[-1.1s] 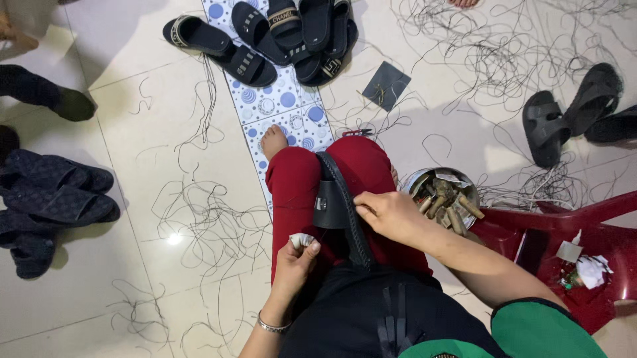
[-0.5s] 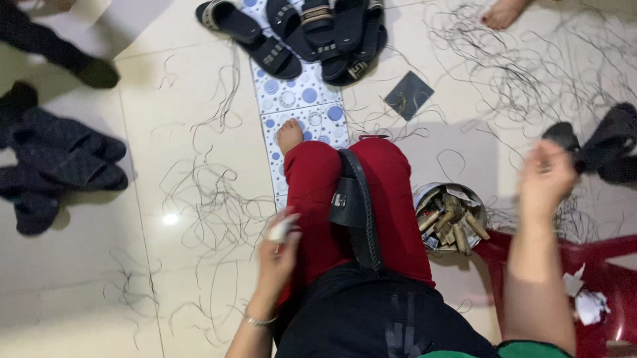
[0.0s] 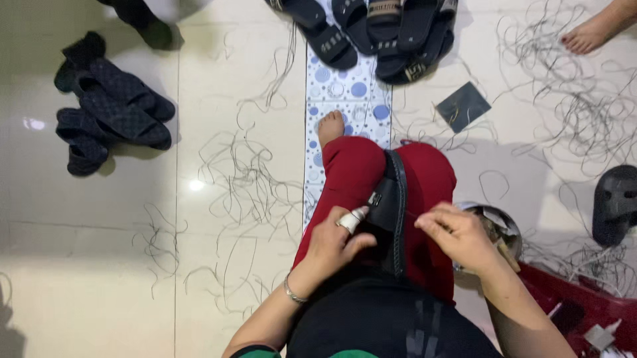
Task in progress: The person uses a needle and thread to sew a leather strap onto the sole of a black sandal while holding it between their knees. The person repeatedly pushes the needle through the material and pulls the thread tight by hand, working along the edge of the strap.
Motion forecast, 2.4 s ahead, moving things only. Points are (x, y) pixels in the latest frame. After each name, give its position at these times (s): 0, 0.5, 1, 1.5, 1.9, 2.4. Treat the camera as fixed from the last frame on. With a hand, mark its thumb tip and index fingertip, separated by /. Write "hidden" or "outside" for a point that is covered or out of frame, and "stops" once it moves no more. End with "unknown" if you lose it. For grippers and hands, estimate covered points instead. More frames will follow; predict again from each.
sewing needle (awl): (422, 220) (425, 213) (413, 212) (425, 206) (414, 185) (401, 185)
black sewing thread: (408, 215) (345, 192) (364, 201) (377, 192) (361, 192) (342, 192)
left hand: (371, 247)/(363, 218) (361, 270)/(352, 277) (374, 237)/(362, 185) (403, 233)/(394, 177) (396, 227)/(387, 172) (343, 237)/(343, 231)
right hand: (419, 220)/(415, 222) (433, 190)/(423, 214) (429, 225)/(409, 205) (437, 214)/(408, 199) (397, 200)/(402, 192) (398, 203)/(400, 199)

